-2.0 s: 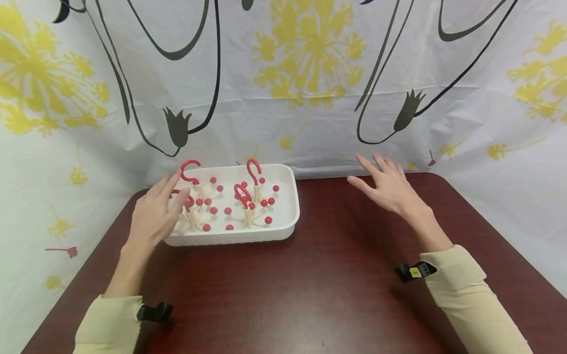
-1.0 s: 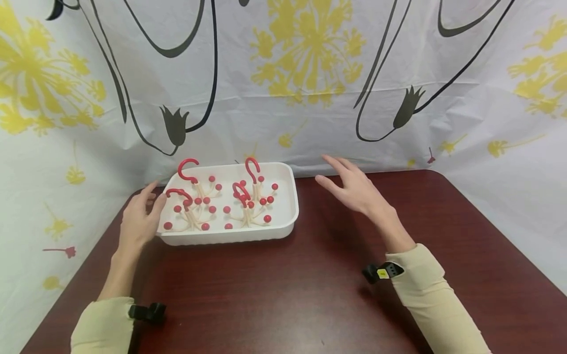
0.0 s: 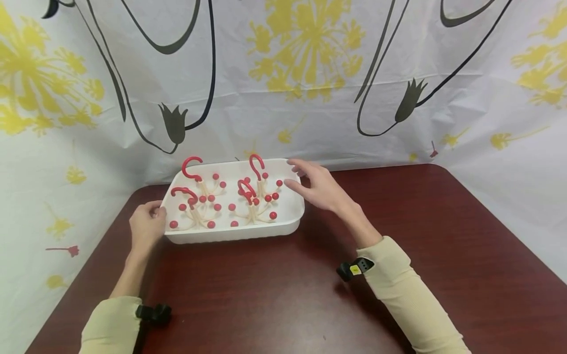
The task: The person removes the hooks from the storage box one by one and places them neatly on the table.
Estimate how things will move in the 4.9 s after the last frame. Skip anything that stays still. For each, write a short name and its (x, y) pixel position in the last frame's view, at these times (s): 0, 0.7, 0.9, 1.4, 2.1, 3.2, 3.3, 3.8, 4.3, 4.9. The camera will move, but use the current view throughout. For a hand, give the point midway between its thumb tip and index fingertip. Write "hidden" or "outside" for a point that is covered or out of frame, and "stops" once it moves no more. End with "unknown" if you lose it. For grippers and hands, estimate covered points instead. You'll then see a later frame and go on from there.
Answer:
white plastic storage box: (235, 200) (256, 199) (265, 199) (282, 198) (289, 197) stops
red and cream multi-prong hook: (252, 206) (274, 206) (283, 206) (299, 204) (305, 203) (316, 193) (319, 190) (340, 182) (361, 171) (375, 166)
red and cream multi-prong hook: (260, 181) (281, 180) (291, 179) (307, 178) stops
red and cream multi-prong hook: (194, 210) (215, 209) (224, 209) (242, 206) (247, 205) stops
red and cream multi-prong hook: (201, 182) (219, 182) (228, 181) (244, 179) (249, 178) stops
left hand: (164, 205) (187, 204) (196, 204) (214, 201) (220, 200) stops
right hand: (291, 173) (285, 182) (289, 184) (305, 185) (313, 184) (330, 165) (334, 163) (357, 151) (383, 141) (398, 138)

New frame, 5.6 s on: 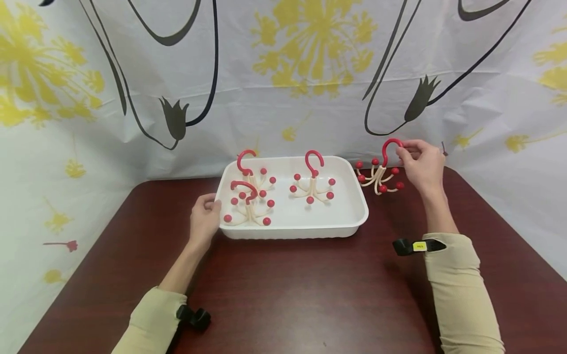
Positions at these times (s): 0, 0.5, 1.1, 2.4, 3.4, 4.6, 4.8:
red and cream multi-prong hook: (314, 180) (314, 180) (314, 180) (314, 180) (313, 180) (321, 172) (325, 167)
right hand: (404, 146) (395, 155) (396, 152) (361, 158) (324, 163) (333, 156) (338, 152)

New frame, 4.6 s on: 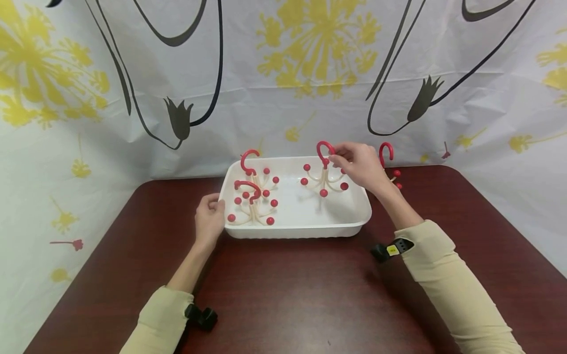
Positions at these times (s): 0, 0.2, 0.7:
red and cream multi-prong hook: (325, 172) (329, 167) (353, 152)
right hand: (336, 156) (341, 152) (369, 134)

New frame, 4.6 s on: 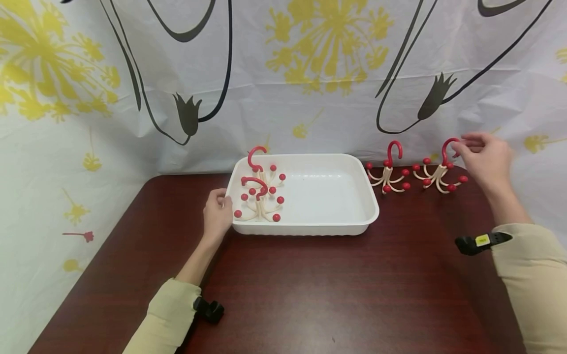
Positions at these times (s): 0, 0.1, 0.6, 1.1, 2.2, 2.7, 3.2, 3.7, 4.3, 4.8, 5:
red and cream multi-prong hook: (260, 201) (260, 201) (260, 201) (260, 201) (260, 201) (260, 201) (259, 200) (260, 197) (275, 180) (304, 174) (310, 171)
right hand: (462, 140) (457, 138) (428, 131) (389, 139) (302, 162) (271, 176) (266, 187) (267, 180) (286, 159) (308, 147) (316, 144)

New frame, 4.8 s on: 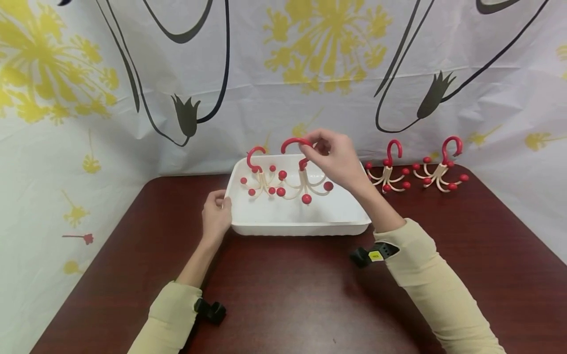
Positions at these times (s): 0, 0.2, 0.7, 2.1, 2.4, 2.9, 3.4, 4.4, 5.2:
red and cream multi-prong hook: (303, 174) (309, 171) (334, 167) (439, 182) (457, 184) (462, 189) (457, 193) (467, 194) (467, 194)
right hand: (307, 147) (315, 143) (345, 138) (458, 156) (479, 158) (485, 168) (487, 173) (502, 172) (495, 172)

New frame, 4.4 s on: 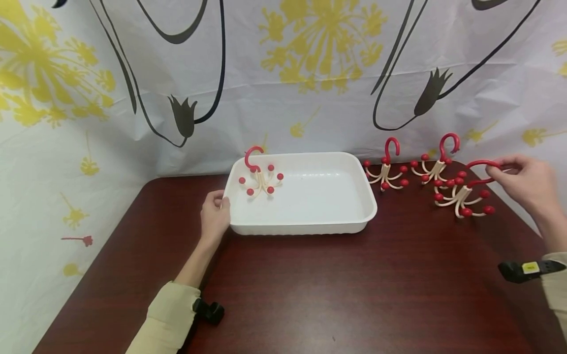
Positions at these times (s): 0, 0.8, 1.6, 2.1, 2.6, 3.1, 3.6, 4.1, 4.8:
right hand: (500, 169) (492, 169) (491, 149) (447, 150) (400, 153) (365, 155) (334, 158) (304, 159) (270, 152)

